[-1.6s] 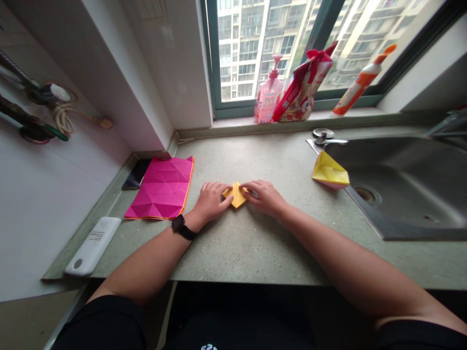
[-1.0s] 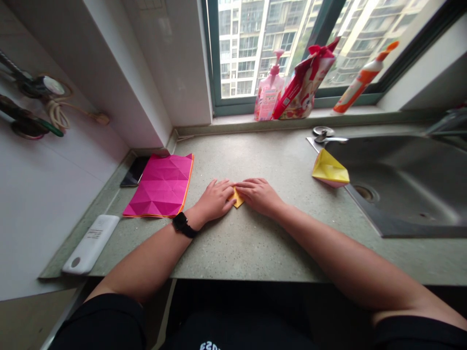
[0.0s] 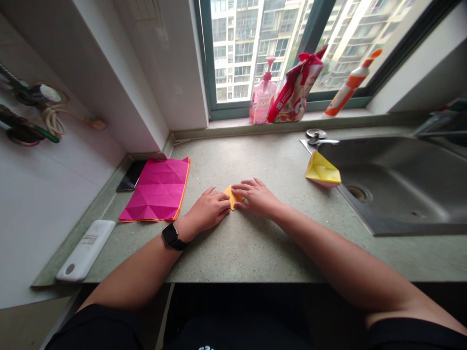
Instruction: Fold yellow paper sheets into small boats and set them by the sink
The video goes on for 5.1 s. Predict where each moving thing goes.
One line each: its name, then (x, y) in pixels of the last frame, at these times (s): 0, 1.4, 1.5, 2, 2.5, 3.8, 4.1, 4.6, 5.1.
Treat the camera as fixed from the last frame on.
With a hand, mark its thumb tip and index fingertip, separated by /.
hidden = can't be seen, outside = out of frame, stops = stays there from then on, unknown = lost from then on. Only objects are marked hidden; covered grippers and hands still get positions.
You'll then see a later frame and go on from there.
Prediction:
left hand: (228, 210)/(229, 212) (230, 206)/(228, 194) (230, 206)/(228, 194) (216, 190)/(219, 188) (227, 202)/(226, 190) (226, 194)/(225, 198) (229, 197)/(228, 197) (231, 199)/(230, 197) (229, 194)/(226, 196)
right hand: (234, 205)/(229, 195) (247, 188)/(245, 180) (241, 194)/(239, 183) (237, 201)/(235, 188) (237, 199)/(235, 192) (239, 195)/(235, 195) (241, 194)/(235, 195) (239, 196)/(234, 196) (244, 191)/(241, 192)

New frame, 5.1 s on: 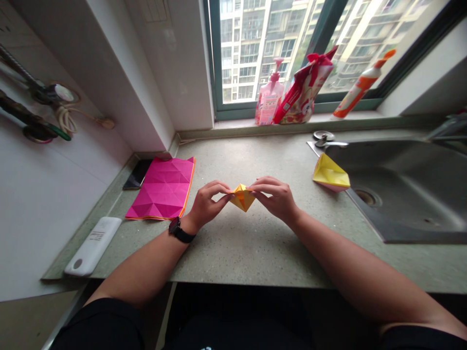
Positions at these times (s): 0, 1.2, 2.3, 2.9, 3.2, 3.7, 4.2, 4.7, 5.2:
orange-yellow folded paper boat: (242, 197) (239, 189) (241, 197) (235, 206) (236, 207) (237, 208) (236, 207) (236, 207) (234, 202)
left hand: (234, 195)/(231, 197) (242, 207)/(232, 175) (237, 197)/(234, 185) (230, 200)/(232, 197) (233, 202)/(238, 199) (237, 219)/(237, 202) (238, 213)/(237, 191) (231, 197)/(231, 183) (220, 191)/(221, 182)
right hand: (250, 192)/(246, 193) (258, 182)/(255, 186) (249, 186)/(250, 171) (237, 208)/(235, 198) (238, 208)/(234, 197) (239, 215)/(234, 197) (239, 217)/(233, 197) (235, 226)/(232, 196) (234, 212)/(235, 192)

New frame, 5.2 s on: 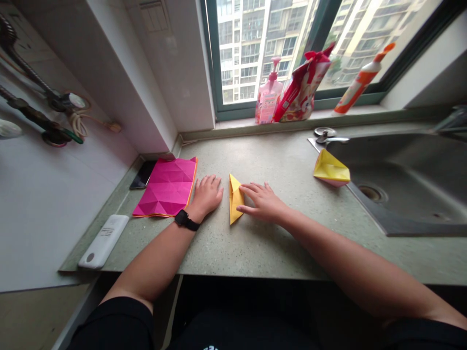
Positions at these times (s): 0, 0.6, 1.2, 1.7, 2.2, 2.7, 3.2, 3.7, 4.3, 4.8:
orange-yellow folded paper boat: (236, 199) (234, 199) (238, 196) (237, 196) (235, 195) (233, 197) (237, 197) (236, 199) (249, 197) (279, 167)
light yellow paper boat: (331, 168) (331, 168) (331, 168) (331, 168) (331, 168) (331, 168) (331, 168) (331, 168) (329, 166) (326, 155)
left hand: (222, 189)/(223, 181) (236, 203)/(243, 193) (232, 199)/(238, 193) (229, 199)/(239, 195) (230, 200)/(237, 196) (225, 191)/(227, 192) (226, 197)/(221, 206) (226, 197)/(221, 202) (237, 193)/(232, 198) (266, 167)/(262, 171)
right hand: (236, 209)/(236, 190) (242, 197)/(238, 181) (252, 198)/(246, 191) (249, 200)/(244, 200) (248, 199)/(243, 199) (245, 197)/(244, 199) (240, 197)/(246, 200) (303, 157)/(303, 151) (329, 182)/(333, 175) (331, 169)/(330, 161)

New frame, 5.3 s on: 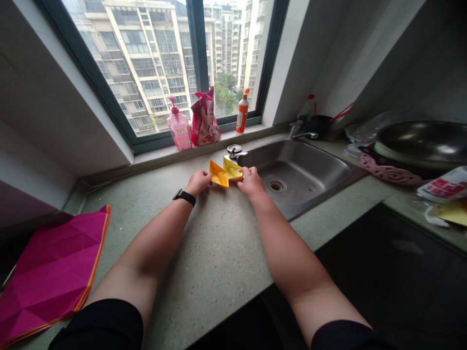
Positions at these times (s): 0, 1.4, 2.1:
orange-yellow folded paper boat: (219, 175) (209, 181) (209, 181)
left hand: (212, 177)/(211, 181) (73, 238)/(77, 229) (105, 254)/(90, 247)
right hand: (239, 183)/(239, 173) (200, 192)/(188, 185) (164, 235)/(150, 235)

